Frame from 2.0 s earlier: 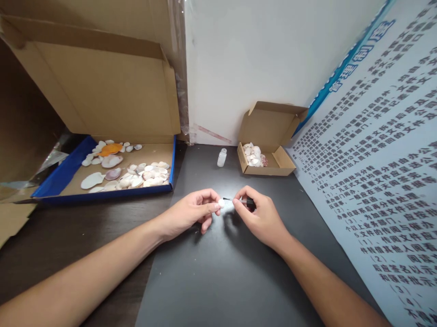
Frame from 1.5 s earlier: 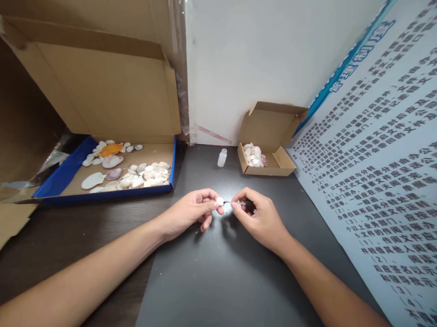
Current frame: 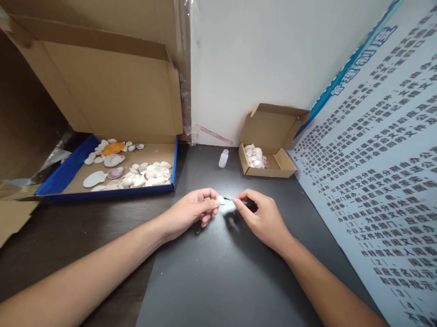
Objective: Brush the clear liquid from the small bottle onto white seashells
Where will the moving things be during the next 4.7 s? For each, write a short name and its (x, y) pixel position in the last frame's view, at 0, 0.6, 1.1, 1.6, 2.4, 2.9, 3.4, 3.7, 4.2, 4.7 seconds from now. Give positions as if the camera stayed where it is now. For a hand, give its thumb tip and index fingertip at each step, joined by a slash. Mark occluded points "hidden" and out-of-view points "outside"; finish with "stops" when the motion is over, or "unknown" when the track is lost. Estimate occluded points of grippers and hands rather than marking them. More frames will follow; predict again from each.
small brush with black cap handle: (240, 202) (241, 204) (242, 200) (241, 204) (238, 206) (242, 204) (239, 211) (241, 204) (242, 201) (238, 207)
right hand: (234, 203)/(236, 211) (234, 205)/(235, 208) (237, 202)/(238, 205) (235, 202)/(235, 209) (235, 205)/(235, 208) (236, 205)/(237, 208) (233, 212)/(232, 215) (236, 205)/(235, 209) (238, 205)/(236, 207) (234, 208)/(232, 213)

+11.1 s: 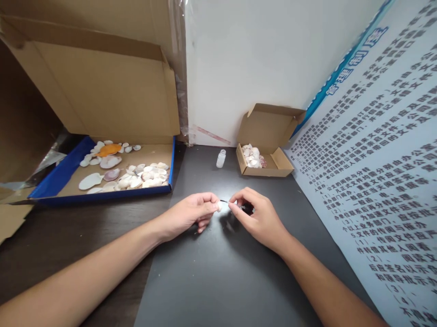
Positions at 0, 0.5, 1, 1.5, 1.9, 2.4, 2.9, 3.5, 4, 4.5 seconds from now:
small white seashell: (219, 206) (220, 206) (219, 204) (219, 206) (219, 205) (218, 205) (219, 205) (217, 204) (217, 203) (213, 200)
left hand: (224, 205)/(218, 211) (227, 206)/(218, 212) (224, 209)/(217, 208) (224, 209)/(218, 208) (221, 209)/(217, 208) (220, 210)/(215, 207) (223, 208)/(216, 207) (223, 208)/(215, 207) (222, 206)/(216, 206) (221, 202)/(212, 203)

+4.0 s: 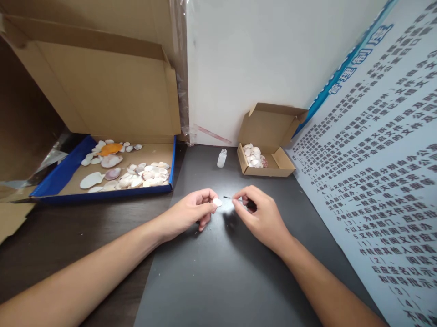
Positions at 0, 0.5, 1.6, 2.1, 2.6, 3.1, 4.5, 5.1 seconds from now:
small brush with black cap handle: (240, 201) (235, 205) (238, 203) (237, 204) (238, 203) (237, 210) (236, 207) (238, 204)

